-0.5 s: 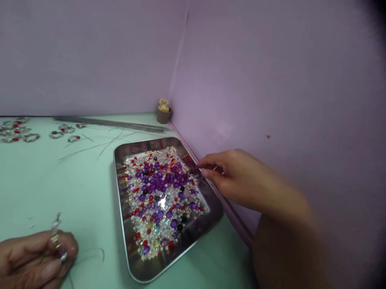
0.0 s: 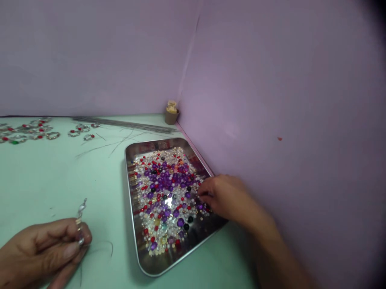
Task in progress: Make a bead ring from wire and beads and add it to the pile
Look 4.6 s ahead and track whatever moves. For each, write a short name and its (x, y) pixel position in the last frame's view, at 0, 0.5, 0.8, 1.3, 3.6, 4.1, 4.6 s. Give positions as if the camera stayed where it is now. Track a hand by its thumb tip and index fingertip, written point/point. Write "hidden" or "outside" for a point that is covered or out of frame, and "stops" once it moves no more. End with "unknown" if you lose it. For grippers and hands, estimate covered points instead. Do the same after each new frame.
beaded wire strand: hidden (78, 229) (81, 225) (74, 241) hidden hidden (79, 234)

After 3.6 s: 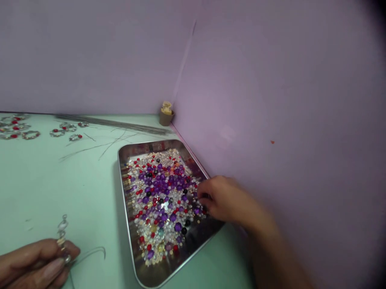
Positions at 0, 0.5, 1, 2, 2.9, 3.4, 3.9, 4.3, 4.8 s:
beaded wire strand: hidden hidden (64, 248) (44, 256) outside hidden hidden hidden hidden
right hand: (207, 198)/(204, 204) (197, 202)/(194, 205) (192, 201)/(192, 205) unknown

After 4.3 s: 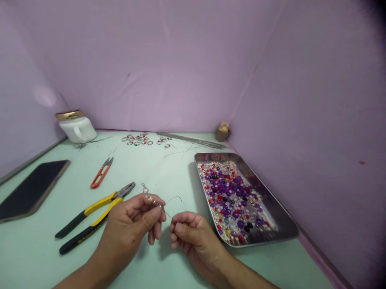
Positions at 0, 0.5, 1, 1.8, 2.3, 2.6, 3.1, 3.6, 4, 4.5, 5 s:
beaded wire strand: (153, 200) (153, 202) (154, 207) (155, 210) (159, 201) (160, 208) (149, 279) (172, 216) (167, 233) (176, 224) (175, 222)
small red bead: hidden hidden hidden hidden (165, 224) (151, 252) outside (168, 209) (162, 219) (174, 216) hidden
left hand: (162, 209)/(162, 208) (163, 209)/(163, 209) (164, 212)/(164, 210) (165, 214)/(166, 213) (163, 205)/(160, 211) (161, 220)/(155, 232) (149, 276)/outside (165, 200)/(163, 199) (166, 206)/(161, 219) (170, 215)/(171, 220) (168, 217)/(166, 228)
right hand: (175, 227)/(174, 220) (176, 226)/(175, 220) (176, 223)/(175, 218) (177, 222)/(176, 216) (180, 220)/(170, 218) (178, 220)/(178, 209) (155, 279)/outside (175, 218)/(169, 221) (176, 225)/(164, 225) (175, 223)/(171, 221) (175, 221)/(171, 221)

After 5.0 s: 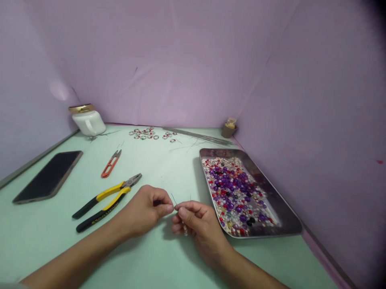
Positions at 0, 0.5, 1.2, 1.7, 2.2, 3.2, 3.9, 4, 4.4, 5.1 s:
beaded wire strand: (179, 211) (174, 220) (175, 227) (181, 215) (177, 231) (171, 231) (180, 213) (179, 212) (179, 207) (177, 217)
left hand: (173, 206)/(171, 215) (158, 215)/(163, 222) (170, 220)/(175, 223) (166, 208)/(173, 210) (172, 216)/(171, 223) (166, 198)/(180, 200) (167, 201)/(168, 211) (167, 207)/(164, 218) (170, 201)/(172, 198) (172, 199)/(169, 208)
right hand: (179, 209)/(176, 210) (170, 221)/(172, 228) (168, 233)/(172, 243) (177, 207)/(180, 213) (176, 228)/(177, 235) (170, 233)/(174, 235) (179, 211)/(181, 216) (179, 210)/(181, 214) (178, 209)/(180, 212) (177, 211)/(175, 215)

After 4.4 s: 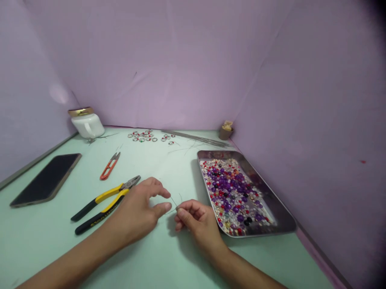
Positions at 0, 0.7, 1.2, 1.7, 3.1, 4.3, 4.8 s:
beaded wire strand: (177, 208) (176, 217) (176, 224) (177, 231) (171, 214) (168, 203) (167, 199)
left hand: (169, 202)/(171, 199) (171, 199)/(167, 209) (169, 213)/(172, 221) (170, 215)/(172, 223) (167, 205)/(163, 208) (164, 190)/(163, 194) (163, 187)/(162, 191)
right hand: (177, 209)/(178, 213) (175, 211)/(174, 215) (173, 216)/(176, 217) (177, 217)/(176, 222) (170, 222)/(172, 224) (181, 211)/(167, 208) (176, 212)/(171, 209)

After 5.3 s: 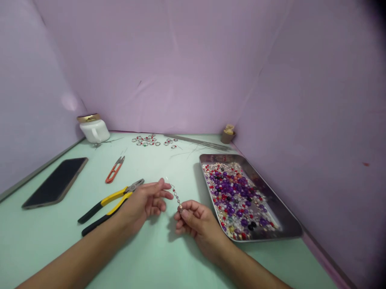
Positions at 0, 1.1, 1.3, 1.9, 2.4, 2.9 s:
beaded wire strand: (177, 199) (176, 200) (177, 199) (174, 207) stops
left hand: (165, 182)/(170, 187) (163, 189)/(167, 187) (159, 187)/(165, 188) (172, 197)/(173, 200) (169, 194)/(168, 197) (169, 194)/(170, 198)
right hand: (181, 212)/(180, 211) (183, 209)/(181, 206) (184, 209)/(182, 206) (178, 215)/(175, 212) (175, 218)/(175, 213) (176, 218)/(178, 215)

